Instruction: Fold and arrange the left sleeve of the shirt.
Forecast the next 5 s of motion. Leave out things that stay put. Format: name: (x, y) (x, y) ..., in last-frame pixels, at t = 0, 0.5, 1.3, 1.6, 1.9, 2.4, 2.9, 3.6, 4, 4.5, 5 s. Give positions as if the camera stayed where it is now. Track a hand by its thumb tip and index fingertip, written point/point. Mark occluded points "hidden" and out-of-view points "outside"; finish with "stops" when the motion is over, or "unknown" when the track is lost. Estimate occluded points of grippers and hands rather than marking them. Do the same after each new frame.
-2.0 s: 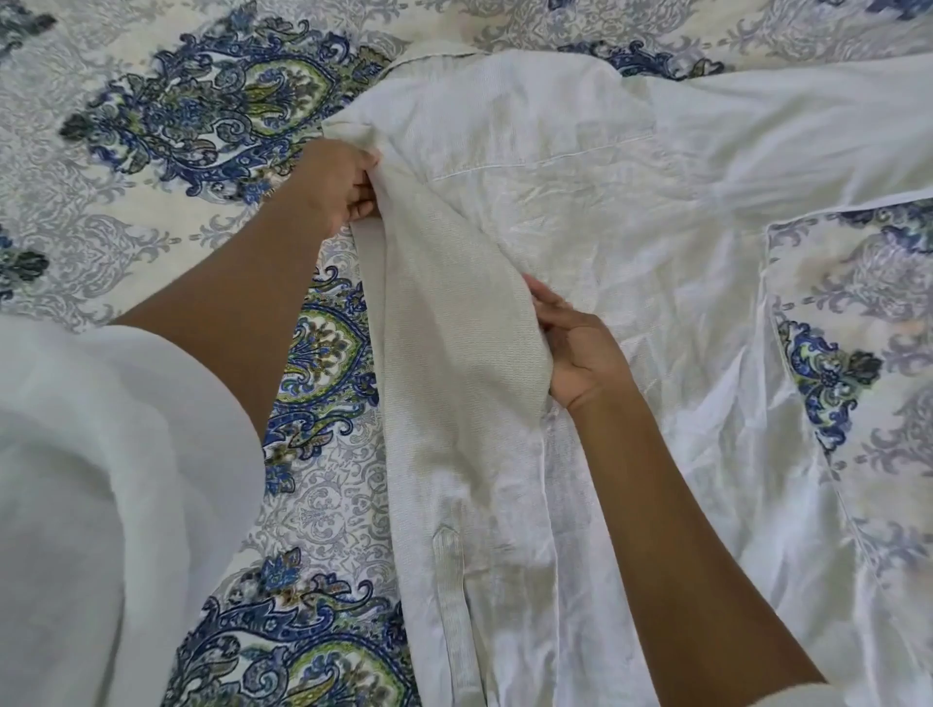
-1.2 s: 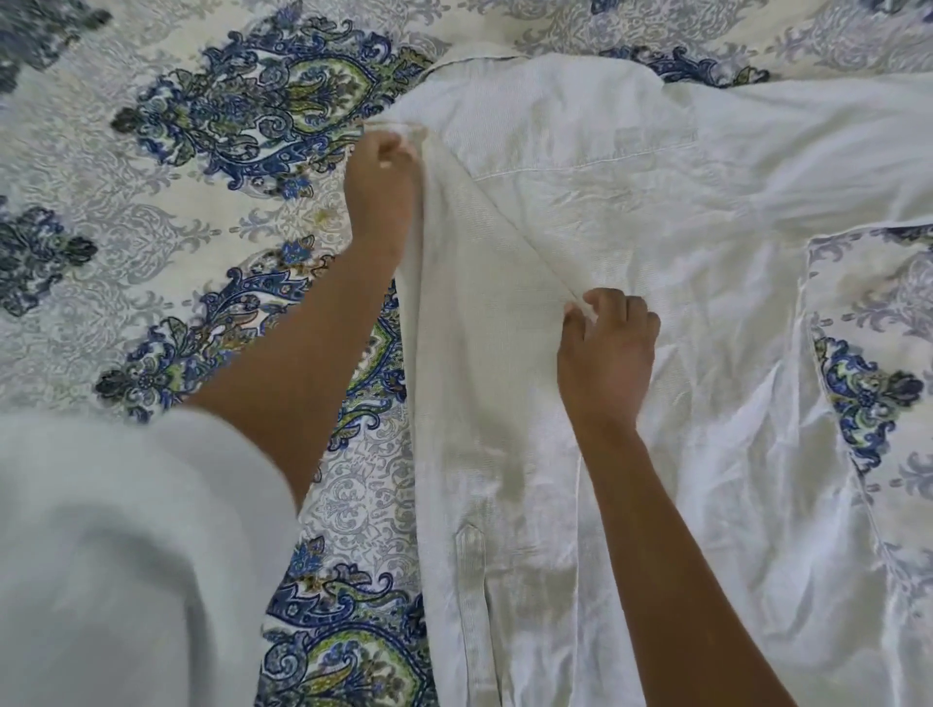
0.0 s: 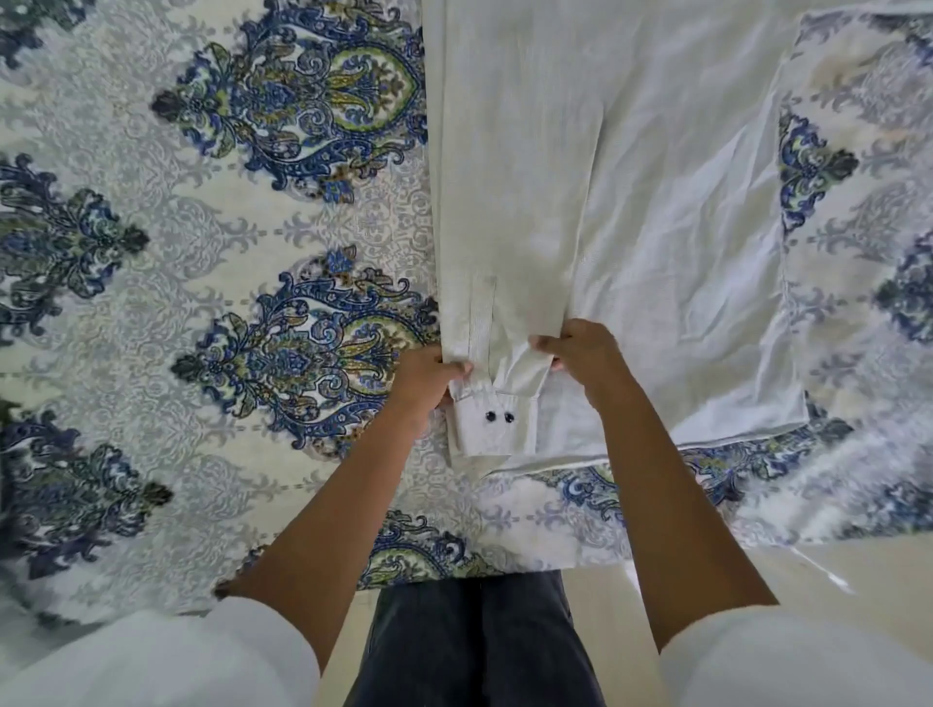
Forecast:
off-white long-sleeved shirt: (605, 139) (605, 137) (604, 138) (605, 144) (605, 145) (600, 147) (605, 181) (600, 150) (600, 142) (607, 144) (640, 156)
left hand: (472, 367)/(468, 360) (480, 346)/(466, 342) (497, 381)/(480, 380) (510, 346)/(509, 305) (507, 364)/(531, 323) (514, 353)/(542, 316) (501, 18)/outside (498, 123)/(515, 78) (488, 313)/(498, 269) (479, 442)/(498, 397) (599, 366)/(589, 366)
right hand: (533, 341)/(539, 345) (511, 320)/(517, 329) (517, 338)/(502, 328) (520, 264)/(505, 237) (485, 166)/(469, 125) (472, 107)/(459, 75) (532, 85)/(550, 35) (495, 177)/(526, 135) (497, 345)/(526, 308) (527, 429)/(533, 384) (655, 367)/(627, 344)

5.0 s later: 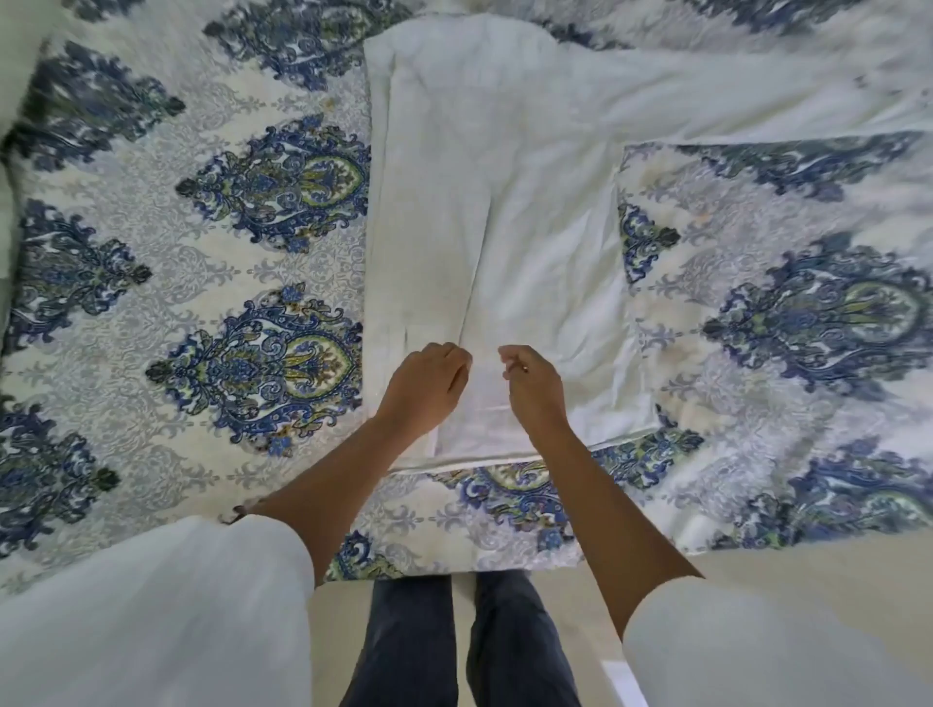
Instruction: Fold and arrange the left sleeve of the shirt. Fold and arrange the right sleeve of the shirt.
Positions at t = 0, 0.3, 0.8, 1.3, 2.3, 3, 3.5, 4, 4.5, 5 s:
off-white long-sleeved shirt: (496, 219) (496, 219) (505, 215) (506, 220) (476, 211) (475, 214) (470, 215) (465, 223) stops
left hand: (463, 360)/(464, 367) (545, 296)/(555, 297) (594, 406)/(596, 391) (623, 210)/(598, 192) (523, 189)/(522, 182) (522, 369)/(522, 362) (518, 361)/(492, 344) (565, 408)/(560, 365) (549, 398)/(559, 377) (526, 216)/(523, 207)
right hand: (513, 368)/(496, 352) (608, 330)/(596, 318) (630, 395)/(641, 387) (616, 325)/(632, 330) (539, 335)/(539, 299) (524, 432)/(516, 408) (572, 358)/(556, 355) (519, 252)/(513, 221) (536, 217)/(529, 196) (584, 194)/(575, 185)

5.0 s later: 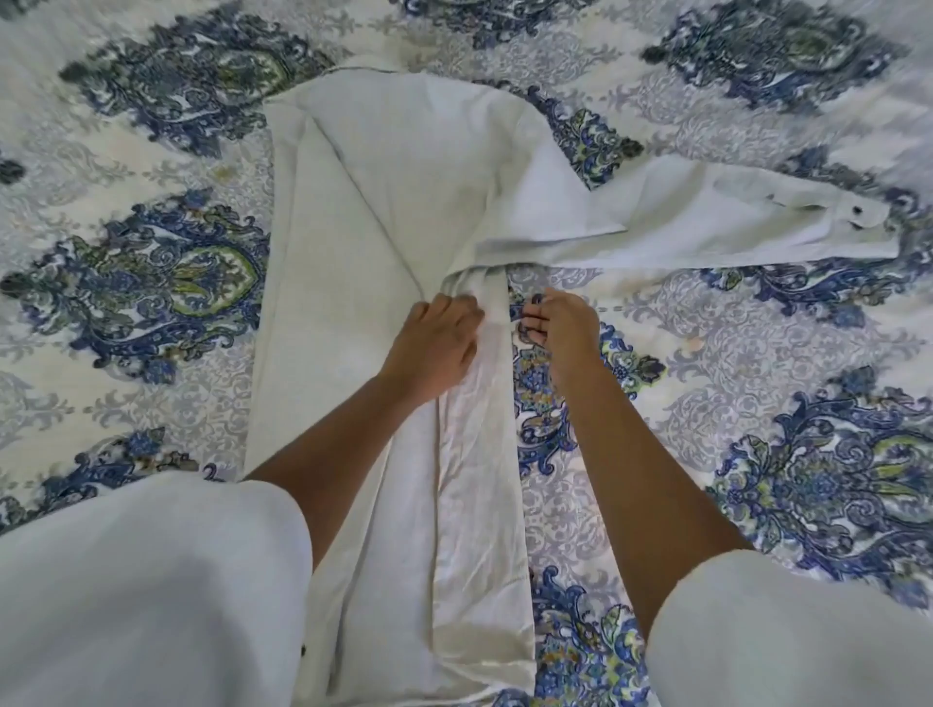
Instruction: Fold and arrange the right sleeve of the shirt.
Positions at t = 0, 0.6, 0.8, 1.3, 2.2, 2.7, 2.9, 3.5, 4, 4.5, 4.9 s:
off-white long-sleeved shirt: (391, 343) (391, 315) (386, 310) (389, 301) (391, 327) (394, 318) (400, 322) (388, 332) (383, 338) (377, 346) (375, 354)
left hand: (468, 342)/(468, 322) (459, 246)/(456, 254) (431, 216)/(386, 200) (379, 212)/(378, 181) (232, 252)/(245, 259) (385, 193)/(386, 176) (365, 144)/(360, 136) (421, 305)/(419, 275) (458, 572)/(463, 520) (432, 699)/(453, 640) (435, 675)/(457, 622)
right hand: (545, 309)/(535, 295) (481, 183)/(484, 197) (409, 192)/(426, 229) (524, 190)/(525, 183) (380, 206)/(387, 191) (463, 160)/(450, 152) (475, 144)/(465, 117) (484, 275)/(508, 243) (496, 524)/(498, 472) (531, 675)/(505, 611) (509, 676)/(490, 647)

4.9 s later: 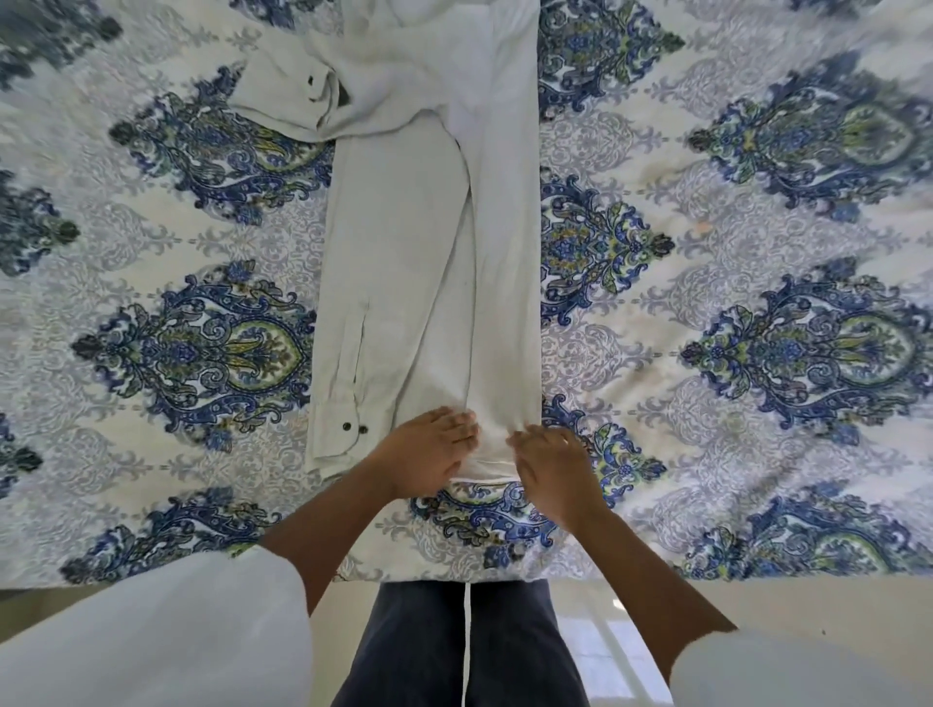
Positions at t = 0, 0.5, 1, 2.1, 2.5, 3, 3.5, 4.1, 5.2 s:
off-white long-sleeved shirt: (434, 204) (432, 198) (432, 198) (439, 197) (415, 171) (438, 203) (440, 193) stops
left hand: (465, 452)/(483, 427) (432, 285)/(445, 271) (310, 163)/(309, 167) (315, 118)/(310, 109) (331, 68)/(336, 73) (412, 261)/(417, 260) (434, 273)/(431, 264) (445, 330)/(441, 332) (422, 180)/(429, 175)
right hand: (522, 456)/(507, 446) (506, 288)/(489, 274) (417, 162)/(398, 159) (345, 102)/(335, 103) (355, 2)/(338, 55) (565, 270)/(556, 251) (502, 429)/(503, 418) (504, 402)/(517, 404) (524, 41)/(526, 40)

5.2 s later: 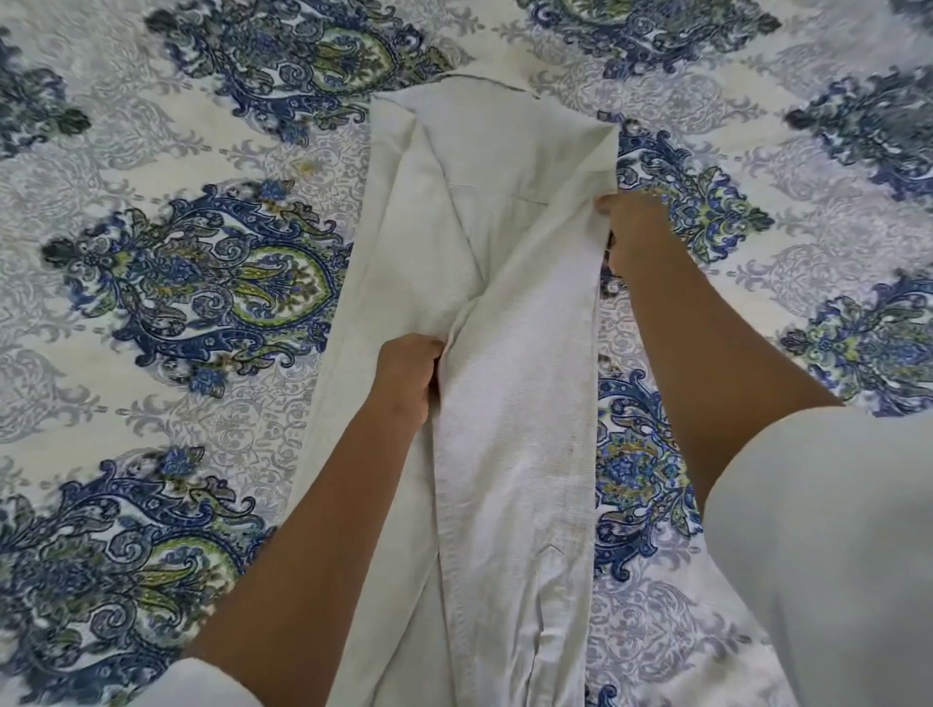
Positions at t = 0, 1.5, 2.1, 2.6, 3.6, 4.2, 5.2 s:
off-white long-sleeved shirt: (466, 357) (467, 347) (465, 351) (465, 348) (460, 387) (464, 387) (454, 415)
left hand: (445, 350)/(454, 349) (471, 320)/(466, 317) (463, 286)/(462, 302) (537, 294)/(529, 244) (464, 522)/(487, 470) outside/(471, 659) (293, 571)/(370, 567)
right hand: (590, 203)/(597, 209) (581, 175)/(579, 196) (575, 162)/(573, 175) (547, 224)/(559, 181) (509, 499)/(522, 452) outside/(520, 671) (565, 611)/(502, 573)

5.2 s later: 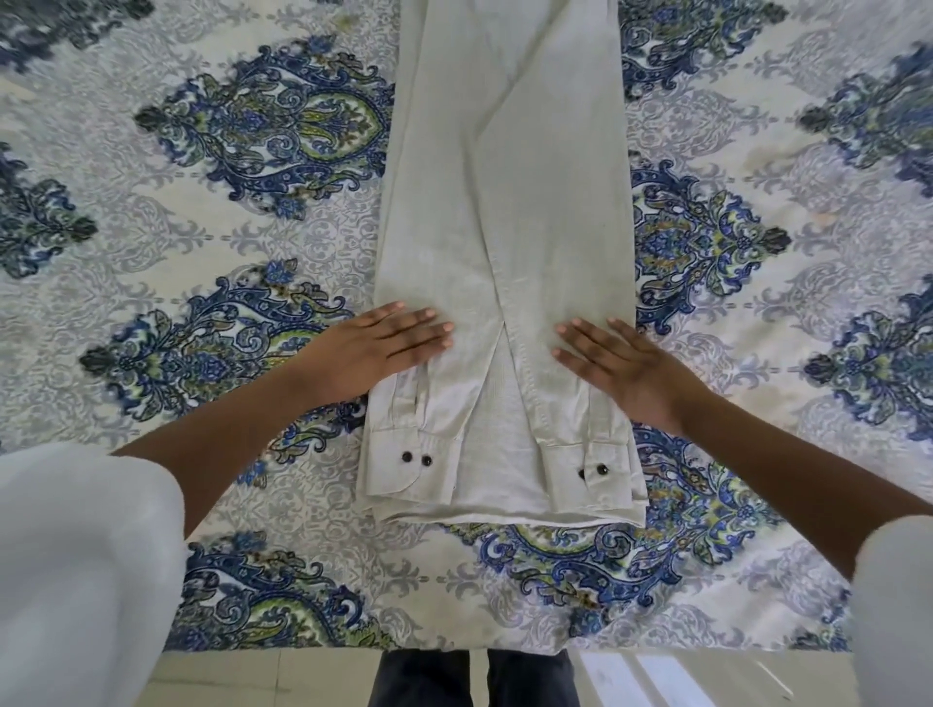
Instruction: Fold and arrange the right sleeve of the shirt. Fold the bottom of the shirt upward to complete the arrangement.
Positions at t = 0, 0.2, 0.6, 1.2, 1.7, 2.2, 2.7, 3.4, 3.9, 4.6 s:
off-white long-sleeved shirt: (507, 189) (510, 187) (510, 135) (506, 133) (507, 126) (509, 128) (511, 127) stops
left hand: (385, 347)/(448, 335) (396, 354)/(460, 347) (422, 240)/(440, 261) (436, 185)/(437, 184) (407, 148)/(416, 144) (419, 125)/(418, 127) (596, 135)/(606, 112) (638, 133)/(633, 129) (651, 113)/(638, 118) (512, 101)/(516, 97)
right hand: (618, 364)/(560, 341) (648, 382)/(565, 357) (599, 255)/(593, 258) (599, 175)/(598, 202) (615, 159)/(613, 153) (622, 108)/(622, 130) (652, 153)/(651, 136) (646, 146)/(652, 138) (645, 145)/(648, 128) (639, 137)/(637, 139)

